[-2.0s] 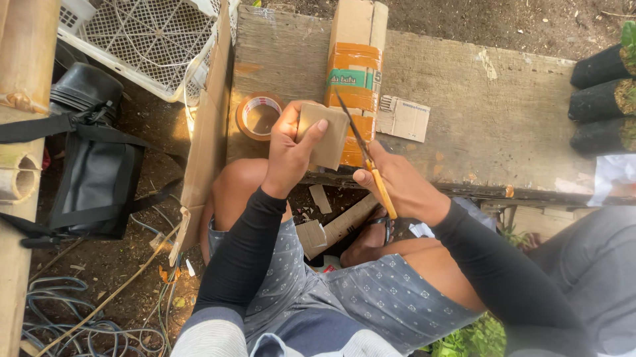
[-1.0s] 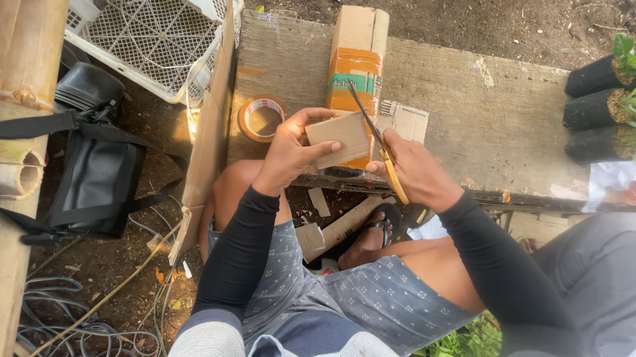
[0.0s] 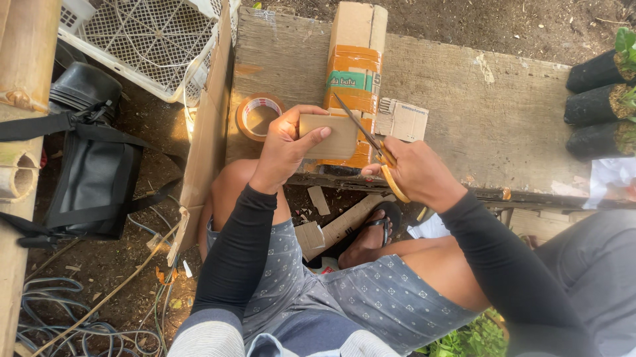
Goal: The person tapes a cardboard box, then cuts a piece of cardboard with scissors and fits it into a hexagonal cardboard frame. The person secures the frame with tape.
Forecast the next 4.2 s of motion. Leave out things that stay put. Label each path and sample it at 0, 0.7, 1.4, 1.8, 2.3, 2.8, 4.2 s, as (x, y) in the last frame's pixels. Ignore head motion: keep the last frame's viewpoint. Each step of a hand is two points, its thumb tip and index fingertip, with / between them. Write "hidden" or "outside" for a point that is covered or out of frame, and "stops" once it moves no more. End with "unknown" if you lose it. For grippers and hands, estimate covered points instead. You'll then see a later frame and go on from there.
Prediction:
small cardboard piece with trimmed corners: (328, 136) (328, 133) (324, 128) (322, 126) (325, 128) (308, 123) (317, 126)
yellow-handled scissors: (380, 151) (379, 150) (381, 153) (378, 153) (376, 153) (376, 150) (366, 160)
left hand: (326, 130)/(325, 115) (326, 129)/(330, 120) (326, 129)/(326, 105) (320, 122)/(321, 112) (325, 124)/(326, 114) (315, 122)/(318, 110) (321, 124)/(327, 112)
right hand: (363, 172)/(391, 158) (360, 168)/(387, 152) (361, 160)/(383, 154) (359, 165)/(383, 155) (359, 163)/(382, 160) (358, 171)/(386, 152) (350, 171)/(374, 157)

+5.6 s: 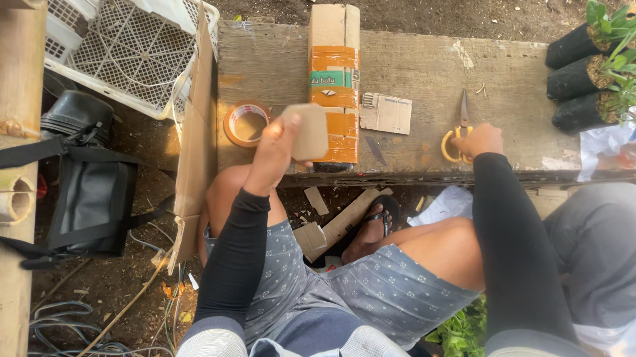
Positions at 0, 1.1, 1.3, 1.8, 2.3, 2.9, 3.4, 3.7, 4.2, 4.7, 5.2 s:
small cardboard piece with trimmed corners: (305, 132) (247, 139) (239, 135) (259, 119) (370, 70) (388, 121) (366, 176) (365, 175) (364, 174) (364, 169) (371, 173)
long taped cardboard box: (334, 85) (371, 90) (402, 61) (347, 96) (363, 129) (358, 130) (353, 169) (350, 179) (358, 180) (355, 168) (361, 179)
left hand: (297, 124)/(313, 117) (239, 144)/(252, 121) (230, 139)/(236, 118) (250, 134)/(240, 110) (366, 128)/(369, 68) (362, 171)/(367, 64) (344, 216)/(363, 167) (345, 229)/(332, 140) (353, 209)/(356, 161) (345, 217)/(348, 137) (347, 194)/(363, 148)
right hand: (447, 139)/(470, 141) (347, 138)/(411, 65) (376, 125)/(514, 29) (342, 139)/(402, 44) (380, 156)/(432, 57) (381, 186)/(400, 130) (371, 237)/(375, 188) (369, 224)/(372, 187) (366, 233)/(392, 190) (389, 193)/(383, 171) (396, 229)/(378, 199)

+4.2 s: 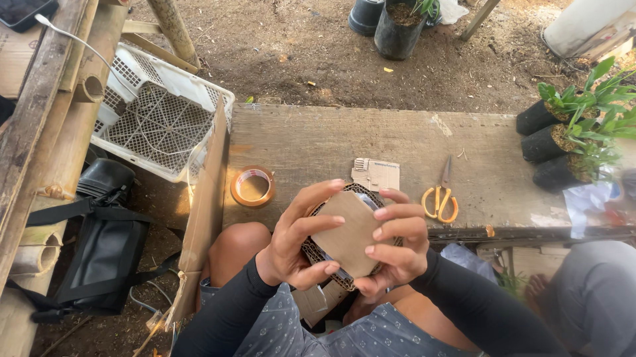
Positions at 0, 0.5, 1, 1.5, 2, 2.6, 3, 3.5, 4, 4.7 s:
small cardboard piece with trimmed corners: (347, 233) (347, 229) (352, 232) (327, 151) (324, 149) (329, 158) (325, 155) (324, 151) (326, 156) (326, 156)
long taped cardboard box: (343, 238) (340, 227) (347, 237) (321, 186) (320, 190) (330, 176) (327, 176) (318, 190) (321, 182) (321, 182)
left hand: (338, 264)/(338, 221) (328, 271)/(330, 202) (332, 250)/(344, 210) (331, 179)/(310, 137) (317, 180)/(326, 149) (326, 199)/(327, 166) (324, 182)/(319, 160) (326, 186)/(318, 154) (334, 204)/(318, 139) outside
right hand: (352, 288)/(372, 248) (370, 250)/(365, 230) (379, 284)/(362, 255) (331, 198)/(343, 153) (337, 201)/(334, 157) (332, 204)/(341, 163) (333, 202)/(334, 160) (342, 146)/(338, 120) (381, 126)/(363, 115) (366, 211)/(372, 198)

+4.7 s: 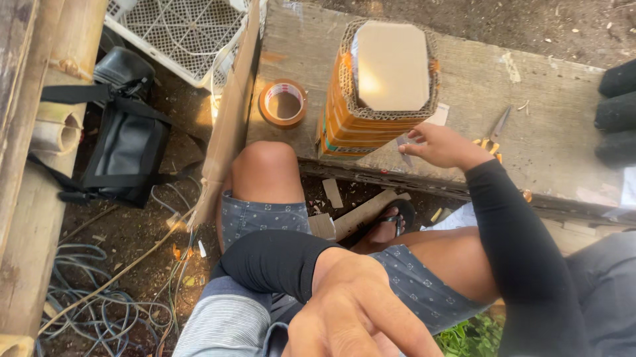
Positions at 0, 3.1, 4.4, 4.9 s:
left hand: (367, 342)/outside outside/(388, 347) unknown
right hand: (402, 149)/(410, 136) (421, 131)/(420, 124) (422, 125)/(425, 113) (422, 128)/(426, 117)

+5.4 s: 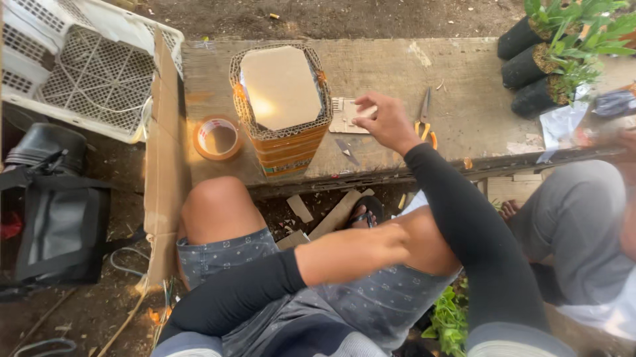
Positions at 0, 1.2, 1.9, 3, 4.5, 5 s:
roll of brown packing tape: (218, 138) (218, 138) (218, 138) (199, 145) (329, 213) (418, 136)
left hand: (384, 265)/(401, 259) (347, 292)/(325, 255) (356, 275)/(355, 245) (238, 168)/(148, 150) (296, 205)/(295, 202) (186, 137)/(178, 141)
right hand: (361, 116)/(359, 107) (379, 288)/(401, 304) (406, 298)/(416, 304) (322, 215)/(309, 183) (334, 252)/(335, 207) (392, 154)/(406, 136)

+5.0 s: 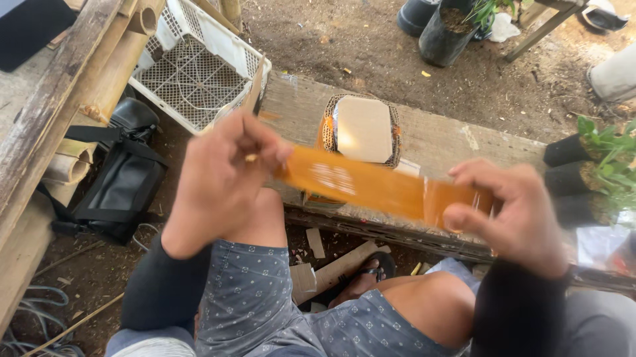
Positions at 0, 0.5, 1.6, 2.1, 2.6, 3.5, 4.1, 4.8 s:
long taped cardboard box: (351, 152) (351, 152) (351, 152) (351, 152) (351, 152) (347, 158) (363, 170) (367, 172)
roll of brown packing tape: (465, 206) (453, 127) (434, 139) (429, 133) (427, 130) (423, 154) (417, 190) (406, 204)
left hand: (282, 149)/(273, 150) (285, 77)/(278, 89) (300, 107)/(285, 122) (284, 108)/(276, 120) (296, 110)/(286, 122) (356, 159)/(318, 98) (382, 191)/(385, 114) (387, 175)/(394, 120)
right hand: (438, 214)/(453, 203) (469, 104)/(467, 120) (452, 108)/(449, 125) (444, 100)/(439, 114) (443, 95)/(440, 110) (446, 128)/(426, 134) (441, 174)/(426, 182) (422, 185)/(406, 199)

